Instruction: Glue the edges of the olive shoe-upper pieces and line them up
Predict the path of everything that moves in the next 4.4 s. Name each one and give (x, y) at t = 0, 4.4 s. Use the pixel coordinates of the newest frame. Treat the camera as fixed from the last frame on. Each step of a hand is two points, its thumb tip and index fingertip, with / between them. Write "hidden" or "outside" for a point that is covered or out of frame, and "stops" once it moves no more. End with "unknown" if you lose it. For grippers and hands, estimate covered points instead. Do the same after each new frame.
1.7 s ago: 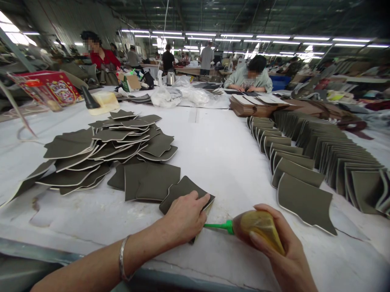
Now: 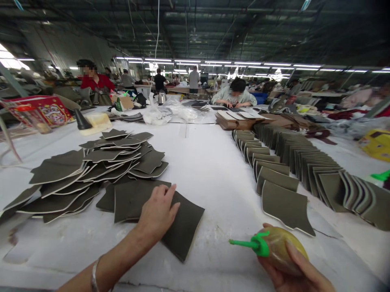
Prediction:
olive shoe-upper piece: (179, 223) (300, 200)

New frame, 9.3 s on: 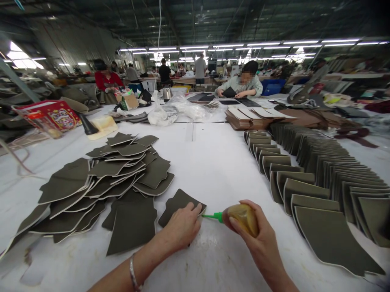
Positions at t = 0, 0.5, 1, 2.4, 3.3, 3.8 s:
glue squeeze bottle with green nozzle: (240, 220) (236, 224) (235, 229) (237, 229) (239, 224) (264, 251)
olive shoe-upper piece: (180, 209) (181, 211) (181, 212) (181, 211) (181, 211) (185, 219)
left hand: (196, 219)/(203, 207) (195, 219)/(202, 206) (194, 220)/(201, 206) (195, 219)/(201, 206) (195, 218)/(202, 206) (181, 205)/(181, 194)
right hand: (234, 215)/(241, 204) (231, 220)/(237, 208) (230, 228)/(234, 214) (235, 227)/(239, 210) (236, 225)/(241, 211) (267, 242)/(256, 229)

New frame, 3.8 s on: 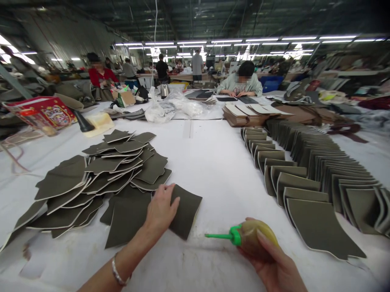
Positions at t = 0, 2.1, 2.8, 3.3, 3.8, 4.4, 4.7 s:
glue squeeze bottle with green nozzle: (256, 239) hidden hidden (272, 242) (252, 233) (222, 219) (221, 219)
olive shoe-upper piece: (182, 211) hidden (321, 236) stops
olive shoe-upper piece: (129, 219) (126, 216) (184, 232) (168, 218) (165, 215) stops
left hand: (178, 199)/(178, 189) (151, 223)/(140, 203) (171, 226)/(182, 231) (181, 239)/(184, 219) (178, 227)/(184, 215) (178, 219)/(190, 210) (178, 218)/(191, 209)

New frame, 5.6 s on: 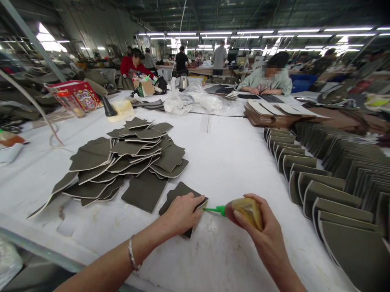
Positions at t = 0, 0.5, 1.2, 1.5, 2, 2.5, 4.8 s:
glue squeeze bottle with green nozzle: (244, 214) (238, 232) (243, 226) (243, 226) (243, 224) (251, 234) hidden
left hand: (197, 208)/(207, 200) (196, 208)/(206, 199) (197, 208)/(206, 199) (196, 208)/(206, 200) (197, 208)/(206, 199) (196, 208)/(205, 196) (220, 204)/(217, 194)
right hand: (238, 213)/(245, 201) (236, 226)/(240, 211) (239, 223)/(245, 207) (240, 223)/(245, 207) (239, 224)/(244, 209) (252, 231)/(248, 217) unknown

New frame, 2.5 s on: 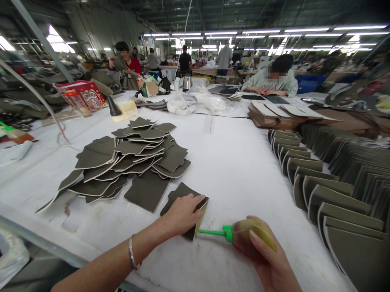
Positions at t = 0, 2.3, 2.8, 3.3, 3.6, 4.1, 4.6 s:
glue squeeze bottle with green nozzle: (252, 238) hidden hidden hidden (319, 258) (318, 255) (282, 238)
olive shoe-upper piece: (183, 204) hidden hidden outside stops
olive shoe-upper piece: (147, 191) (147, 191) (148, 193) (202, 206) stops
left hand: (198, 209)/(206, 198) (221, 207)/(218, 196) (157, 203)/(164, 195) (206, 227)/(210, 211) (209, 228)/(211, 211) (213, 227)/(215, 217) (209, 216)/(214, 215)

